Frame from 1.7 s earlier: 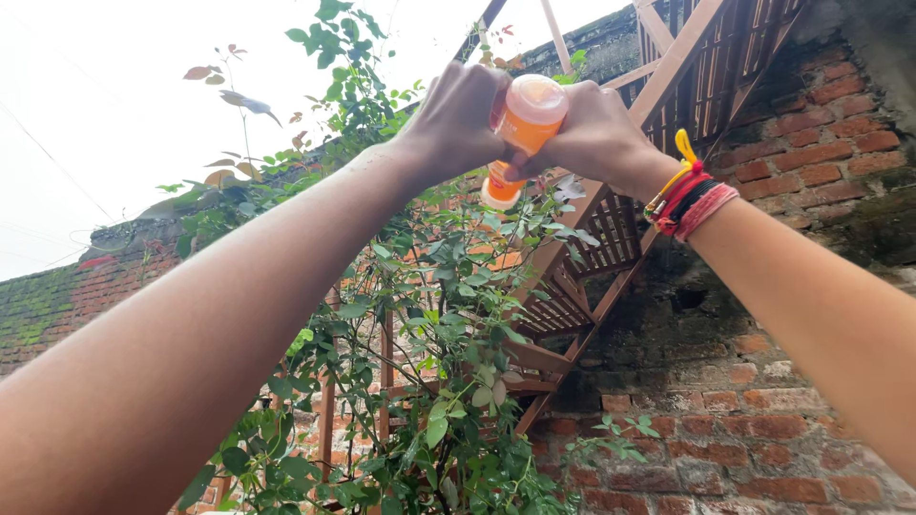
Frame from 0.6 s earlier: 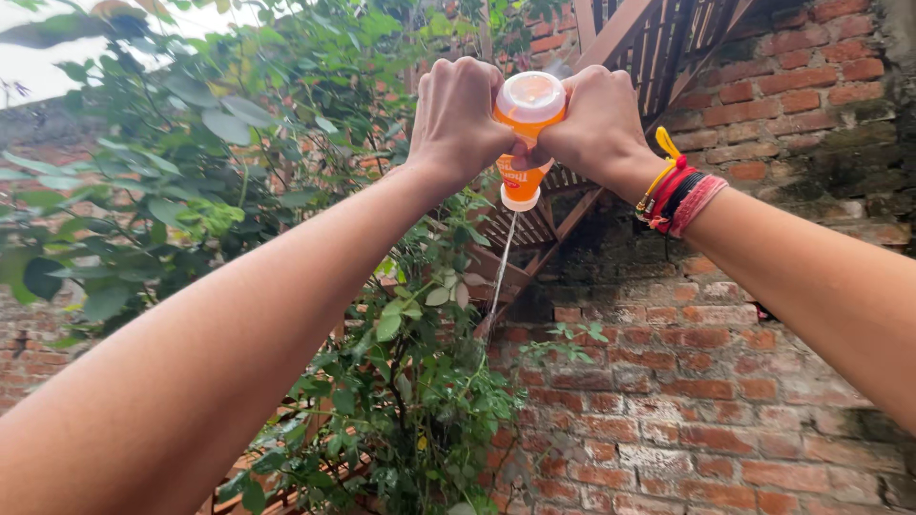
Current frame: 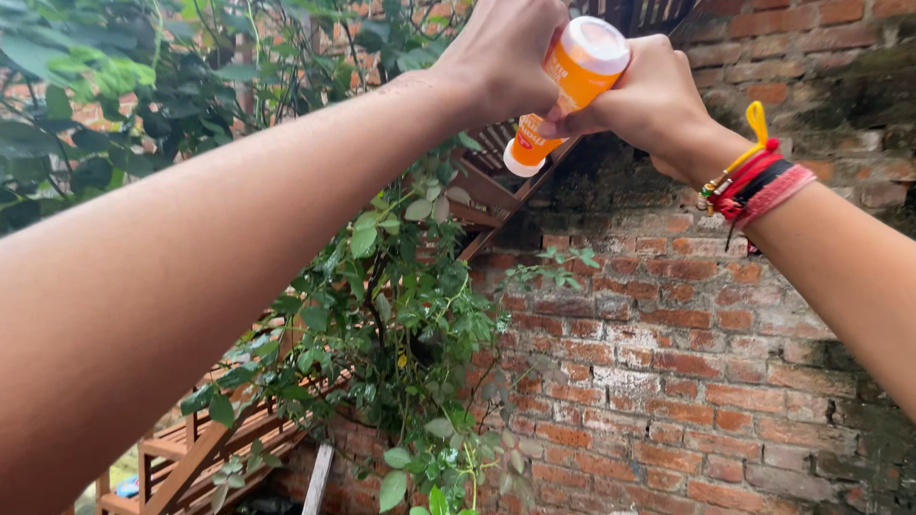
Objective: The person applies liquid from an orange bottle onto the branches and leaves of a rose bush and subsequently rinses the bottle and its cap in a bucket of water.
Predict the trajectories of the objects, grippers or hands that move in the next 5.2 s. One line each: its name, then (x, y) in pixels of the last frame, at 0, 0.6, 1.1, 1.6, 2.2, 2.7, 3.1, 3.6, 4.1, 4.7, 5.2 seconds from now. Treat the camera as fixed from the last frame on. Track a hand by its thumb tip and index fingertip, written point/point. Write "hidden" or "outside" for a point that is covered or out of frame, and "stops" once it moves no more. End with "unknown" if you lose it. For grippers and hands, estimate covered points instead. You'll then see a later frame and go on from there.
orange plastic bottle: (567, 89) (558, 148) outside outside outside outside outside (371, 70) (660, 351) outside outside
white bottle cap: (522, 163) (524, 204) outside outside (227, 3) (253, 40) (287, 87) (333, 142) (584, 299) outside outside
left hand: (551, 113)/(540, 59) (549, 153)/(537, 118) outside outside outside outside outside (368, 91)/(339, 23) (672, 374)/(681, 339) outside outside
right hand: (555, 129)/(560, 91) (548, 171)/(567, 135) outside outside outside outside (307, 35)/outside (360, 113)/(378, 59) (663, 386)/(652, 343) outside outside

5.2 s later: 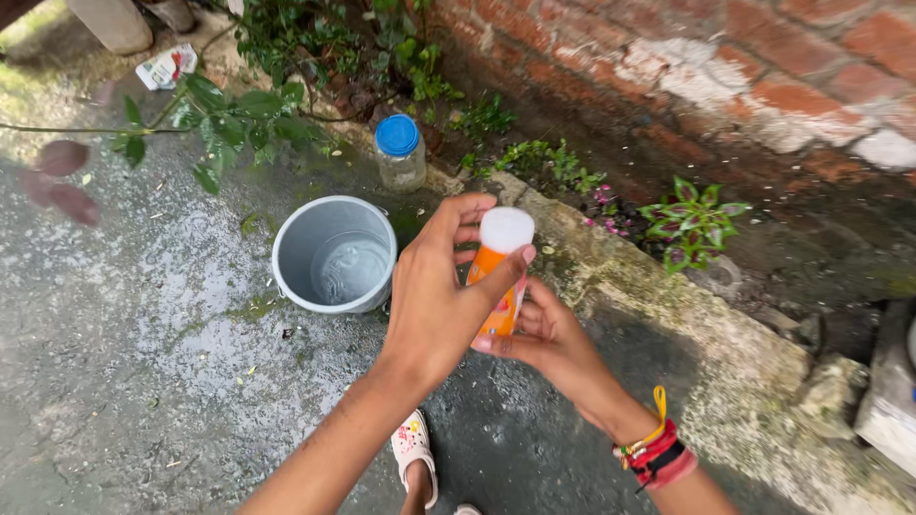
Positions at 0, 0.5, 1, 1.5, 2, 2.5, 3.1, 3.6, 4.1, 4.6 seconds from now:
orange plastic bottle: (498, 286) (446, 272) (378, 250) (364, 232) (352, 240) (352, 239) (350, 245) (348, 244) (338, 243) (357, 240)
white bottle cap: (507, 229) (445, 230) (379, 224) (339, 221) (325, 234) (331, 260) (336, 281) (335, 275) (303, 249) (334, 228)
left hand: (528, 255)/(489, 202) (442, 179)/(457, 223) (324, 195)/(353, 218) (348, 213)/(331, 216) (333, 227)/(325, 223) (312, 249)/(327, 262) (324, 282)/(331, 281) (319, 272)/(331, 274) (304, 238)/(305, 249) (340, 219)/(328, 218)
right hand: (489, 344)/(494, 276) (446, 310)/(436, 264) (371, 266)/(362, 240) (360, 235)/(358, 223) (348, 254)/(338, 232) (358, 247)/(340, 233) (362, 248)/(352, 238) (361, 249)/(348, 237) (346, 253)/(331, 234) (357, 254)/(345, 223)

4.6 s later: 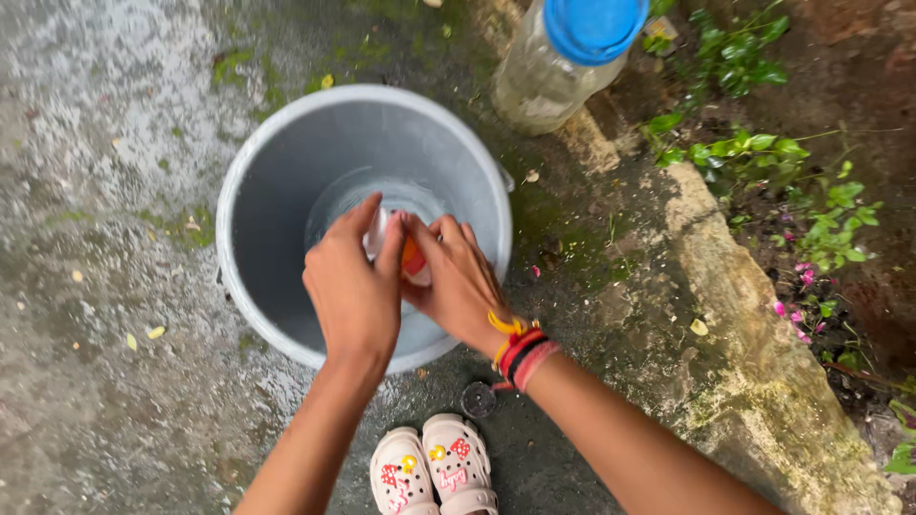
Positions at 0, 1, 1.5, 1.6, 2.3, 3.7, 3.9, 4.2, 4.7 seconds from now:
orange plastic bottle: (414, 257) (592, 338) (467, 239) (425, 322) hidden hidden hidden hidden hidden
right hand: (402, 282)/(404, 214) (474, 390)/(503, 261) (322, 248)/(395, 126) (240, 375)/(303, 175) unknown

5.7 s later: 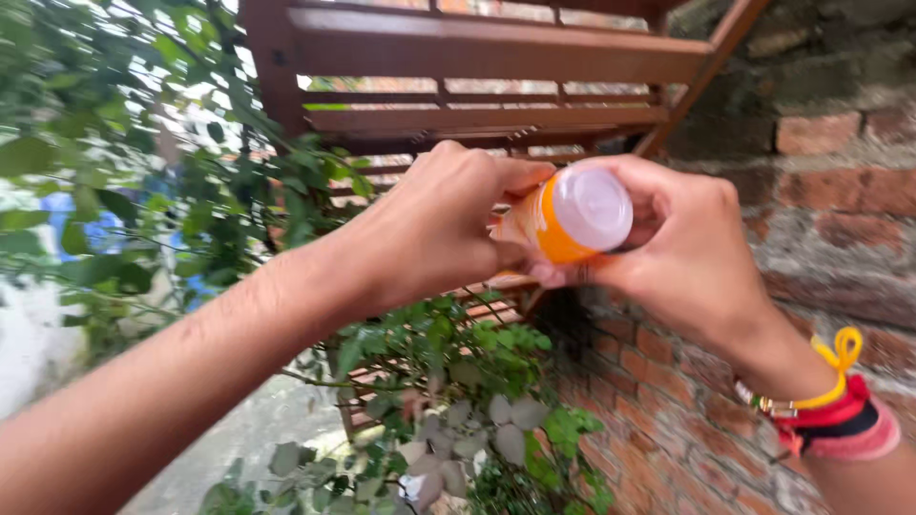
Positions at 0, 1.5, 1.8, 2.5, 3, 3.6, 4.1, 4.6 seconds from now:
orange plastic bottle: (551, 222) (562, 125) (590, 147) (610, 156) outside outside outside hidden
white bottle cap: hidden (538, 195) (569, 216) (591, 226) (396, 141) outside outside hidden
left hand: (554, 277)/(567, 195) (582, 163)/(529, 115) (606, 180)/(564, 130) (620, 185)/(586, 137) outside unknown
right hand: (549, 269)/(552, 188) (574, 137)/(576, 65) (594, 168)/(605, 94) (616, 176)/(626, 107) outside outside outside unknown

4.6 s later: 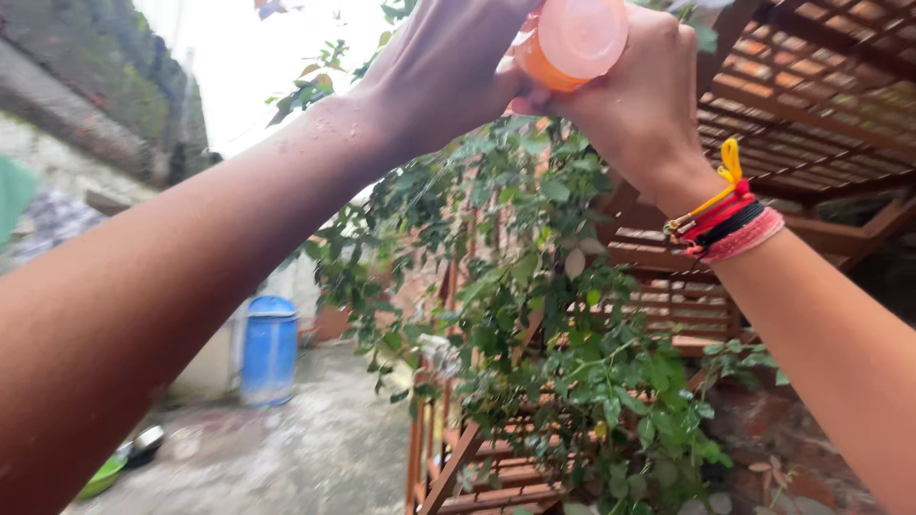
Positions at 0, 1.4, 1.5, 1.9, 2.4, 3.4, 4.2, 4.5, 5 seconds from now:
orange plastic bottle: (558, 50) outside outside outside outside outside outside outside outside
white bottle cap: hidden outside outside outside outside (540, 68) outside outside outside
right hand: (515, 80)/(538, 30) outside outside outside outside outside outside outside outside

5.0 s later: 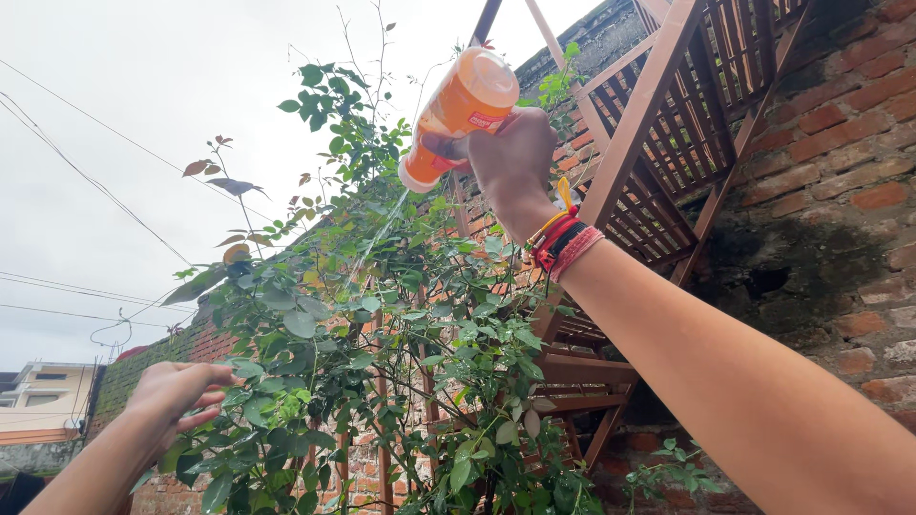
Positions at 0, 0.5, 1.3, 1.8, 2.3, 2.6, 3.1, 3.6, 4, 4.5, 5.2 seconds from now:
orange plastic bottle: (455, 117) (470, 128) (332, 260) (311, 270) (292, 275) (285, 278) (316, 248) (345, 215) (352, 151) (370, 161) (465, 293)
white bottle cap: (417, 176) (429, 190) (347, 272) (297, 323) (269, 329) (265, 339) (305, 310) (335, 277) (350, 252) (369, 220) hidden
left hand: (229, 382)/(221, 383) (225, 394)/(220, 392) (340, 311)/(326, 236) (320, 287)/(281, 273) (288, 286)/(256, 271) (287, 287)/(256, 268) (319, 270)/(280, 251) (350, 232)/(316, 211) (359, 181)/(341, 118) (351, 170)/(345, 144) (451, 320)/(435, 276)
right hand: (435, 132)/(456, 118) (442, 152)/(452, 132) (317, 309)/(323, 262) (295, 299)/(305, 271) (278, 307)/(290, 275) (274, 309)/(282, 281) (308, 282)/(314, 257) (343, 248)/(349, 219) (333, 200)/(340, 132) (350, 188)/(373, 155) (452, 315)/(464, 261)

